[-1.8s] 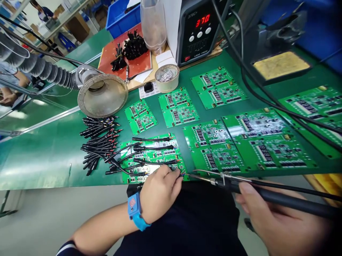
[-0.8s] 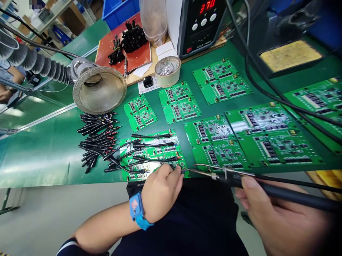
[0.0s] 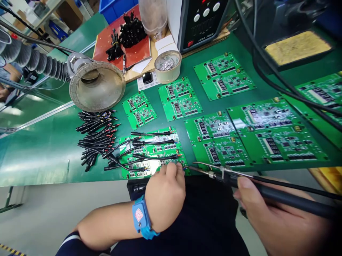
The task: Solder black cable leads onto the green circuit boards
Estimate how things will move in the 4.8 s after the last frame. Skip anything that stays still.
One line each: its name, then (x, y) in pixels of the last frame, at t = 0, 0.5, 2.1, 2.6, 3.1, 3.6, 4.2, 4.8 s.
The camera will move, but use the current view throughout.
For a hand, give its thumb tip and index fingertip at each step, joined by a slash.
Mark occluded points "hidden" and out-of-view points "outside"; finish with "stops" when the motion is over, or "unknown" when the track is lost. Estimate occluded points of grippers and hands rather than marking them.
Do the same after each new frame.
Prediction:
soldering iron: (267, 191) hidden hidden outside outside (323, 8) (314, 2) (314, 2)
black cable lead: (183, 168) (183, 167) (140, 172) (136, 171) (136, 171) (136, 171) (163, 168) (194, 164)
left hand: (177, 174)/(179, 165) (179, 172)/(180, 168) (181, 171)/(181, 162) (179, 171)/(181, 162) (180, 172)/(183, 163) (175, 188)/(174, 174) (173, 176)/(173, 173) (182, 180)/(174, 159)

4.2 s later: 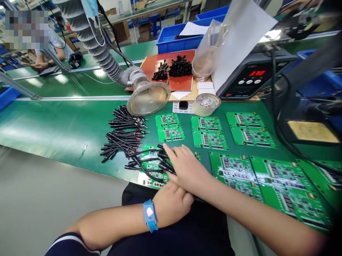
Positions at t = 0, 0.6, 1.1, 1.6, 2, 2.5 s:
green circuit board panel with cables: (187, 171) (187, 171) (187, 171) (187, 171) (187, 171) (232, 183)
green circuit board panel with cables: (152, 166) (152, 166) (152, 166) (154, 167) (160, 168) (189, 180)
black cable lead: (192, 186) (222, 193) (221, 189) hidden hidden hidden
left hand: (189, 198)/(189, 195) (199, 205)/(194, 182) (154, 197)/(156, 188) (156, 191)/(159, 180) (145, 166)/(140, 149) (181, 176)/(171, 157)
right hand: (167, 171)/(161, 146) (232, 179)/(239, 174) (145, 178)/(141, 153) (174, 163)/(173, 144) (192, 156)/(198, 144) (264, 188)/(310, 167)

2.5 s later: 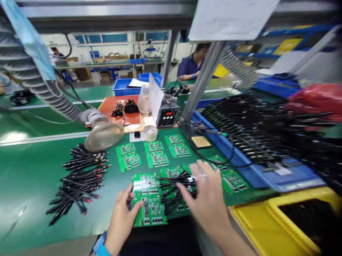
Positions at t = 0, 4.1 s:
left hand: (141, 199)/(133, 182) (251, 125)/(244, 131)
right hand: (181, 185)/(191, 165) (250, 83)/(254, 79)

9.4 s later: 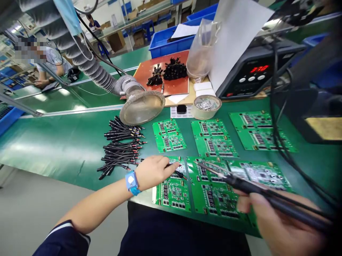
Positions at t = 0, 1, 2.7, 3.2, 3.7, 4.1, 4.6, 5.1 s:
soldering iron: (259, 193) (240, 198) hidden hidden (240, 190) (237, 189) (240, 190) (240, 193)
right hand: (248, 191)/(250, 189) (222, 189)/(219, 195) unknown

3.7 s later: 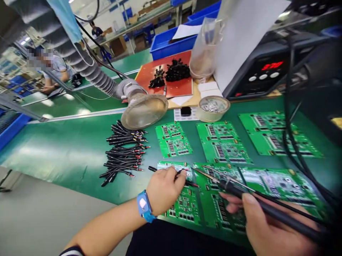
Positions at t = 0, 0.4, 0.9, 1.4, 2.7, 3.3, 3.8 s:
soldering iron: (256, 203) (253, 202) (256, 203) (257, 205) hidden (283, 253) (281, 253)
black cable lead: (174, 176) (174, 176) (175, 175) (175, 175) (166, 183) (166, 187) (166, 187)
left hand: (177, 179)/(184, 170) (178, 178)/(185, 170) (177, 177)/(185, 168) (177, 176)/(186, 168) (188, 201)/(189, 178) (191, 206)/(189, 195) (191, 207)/(189, 197)
right hand: (236, 192)/(238, 197) (233, 190)/(230, 196) (235, 190)/(230, 196) (239, 191)/(239, 198) unknown

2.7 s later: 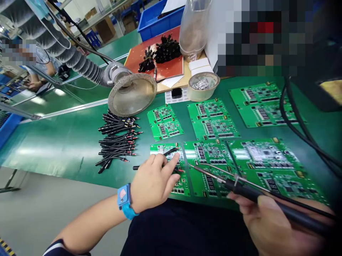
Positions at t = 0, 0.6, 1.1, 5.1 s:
soldering iron: hidden (260, 209) (260, 209) outside
black cable lead: (158, 162) (160, 167) (159, 166) (142, 189)
left hand: (177, 175)/(179, 155) (181, 180)/(180, 171) (181, 181)/(180, 173) (119, 128)/(123, 123)

